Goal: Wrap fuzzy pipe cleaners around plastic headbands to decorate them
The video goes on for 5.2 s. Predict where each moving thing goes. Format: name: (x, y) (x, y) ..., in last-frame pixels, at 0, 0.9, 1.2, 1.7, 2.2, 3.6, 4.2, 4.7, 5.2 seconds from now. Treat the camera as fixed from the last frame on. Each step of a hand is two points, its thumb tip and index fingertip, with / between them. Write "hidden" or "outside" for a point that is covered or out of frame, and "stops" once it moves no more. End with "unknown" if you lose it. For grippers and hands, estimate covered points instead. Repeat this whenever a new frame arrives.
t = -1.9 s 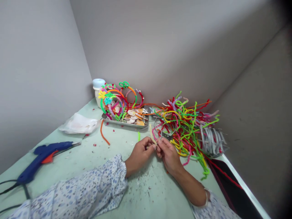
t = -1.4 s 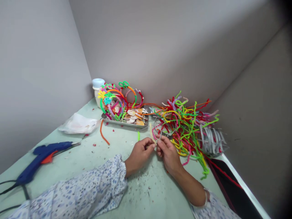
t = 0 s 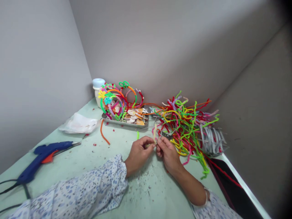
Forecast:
cream pipe cleaner: (154, 140) (157, 139) (158, 143) (165, 151) (165, 152) (164, 148) (164, 147) (164, 146) (163, 145)
right hand: (158, 139)/(159, 146) (157, 145)/(158, 140) (154, 148)/(154, 146) (157, 148)/(156, 149) (157, 147)/(156, 150) (156, 144)/(156, 146) stops

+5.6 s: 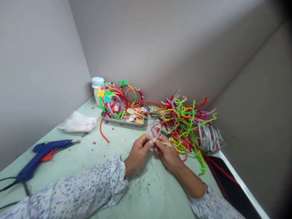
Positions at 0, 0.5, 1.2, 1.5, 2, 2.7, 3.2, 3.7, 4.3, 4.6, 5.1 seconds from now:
cream pipe cleaner: (162, 142) (162, 142) (156, 140) (156, 142) (154, 142) (154, 142) (154, 142) (155, 139) (154, 136) stops
right hand: (157, 140)/(155, 142) (157, 140)/(155, 142) (160, 138)/(159, 134) (163, 141)/(163, 143) (157, 143)/(154, 146) (157, 142)/(158, 148) (157, 142)/(158, 148) (156, 141)/(157, 147) stops

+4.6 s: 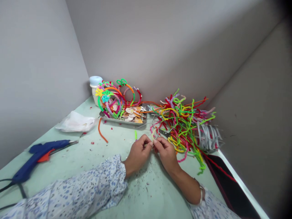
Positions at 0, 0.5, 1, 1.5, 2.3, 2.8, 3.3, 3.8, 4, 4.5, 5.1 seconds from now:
left hand: (152, 142)/(151, 147) (151, 142)/(151, 147) (152, 143)/(151, 147) (152, 143)/(152, 147) (150, 139)/(152, 144) (149, 140)/(151, 140) (153, 142)/(154, 144) (153, 142)/(155, 145) (153, 143)/(155, 144) (152, 143)/(153, 139) (152, 143)/(154, 141)
right hand: (155, 141)/(156, 147) (155, 140)/(155, 146) (155, 140)/(157, 148) (155, 140)/(156, 148) (156, 138)/(155, 143) (158, 136)/(157, 141) (157, 137)/(156, 142) (157, 137)/(156, 141) (156, 137)/(155, 142) stops

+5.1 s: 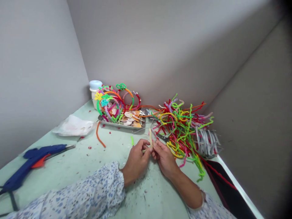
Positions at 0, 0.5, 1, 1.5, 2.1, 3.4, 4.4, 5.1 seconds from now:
cream pipe cleaner: (151, 141) (151, 140) (150, 140) (151, 139) (151, 139) (158, 146) stops
left hand: (151, 148)/(152, 147) (151, 147)/(154, 148) (150, 148)/(154, 153) (150, 147)/(153, 151) (150, 146)/(152, 150) (150, 146)/(153, 150) (150, 146)/(152, 148) (151, 146)/(153, 147)
right hand: (154, 143)/(153, 148) (154, 143)/(152, 146) (154, 142)/(153, 147) (154, 141)/(152, 147) (158, 141)/(156, 142) (153, 146)/(154, 150) (153, 145)/(152, 149) (153, 144)/(152, 148)

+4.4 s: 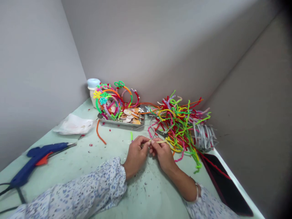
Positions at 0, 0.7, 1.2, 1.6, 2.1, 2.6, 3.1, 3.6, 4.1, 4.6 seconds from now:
cream pipe cleaner: (158, 142) (158, 142) (157, 141) (157, 142) (156, 143) (155, 143) (154, 143) (153, 143) stops
left hand: (149, 142)/(151, 143) (150, 141)/(152, 142) (150, 141)/(151, 142) (150, 141)/(150, 142) (149, 141)/(147, 144) (149, 142)/(147, 145) (148, 142)/(146, 146) (147, 143)/(145, 146) stops
right hand: (152, 141)/(151, 145) (152, 140)/(151, 144) (152, 140)/(150, 144) (152, 141)/(151, 145) (150, 142)/(150, 146) (149, 142)/(149, 148) (149, 142)/(149, 149) stops

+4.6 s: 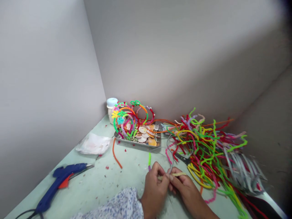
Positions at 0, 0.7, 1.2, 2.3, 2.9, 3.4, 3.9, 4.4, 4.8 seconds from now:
right hand: (169, 173)/(171, 186) (169, 173)/(171, 186) (169, 174)/(171, 185) (169, 174)/(171, 183) (169, 174)/(171, 183) (170, 174)/(170, 182) (171, 175)/(170, 181) (170, 174)/(171, 180) (170, 173)/(172, 176)

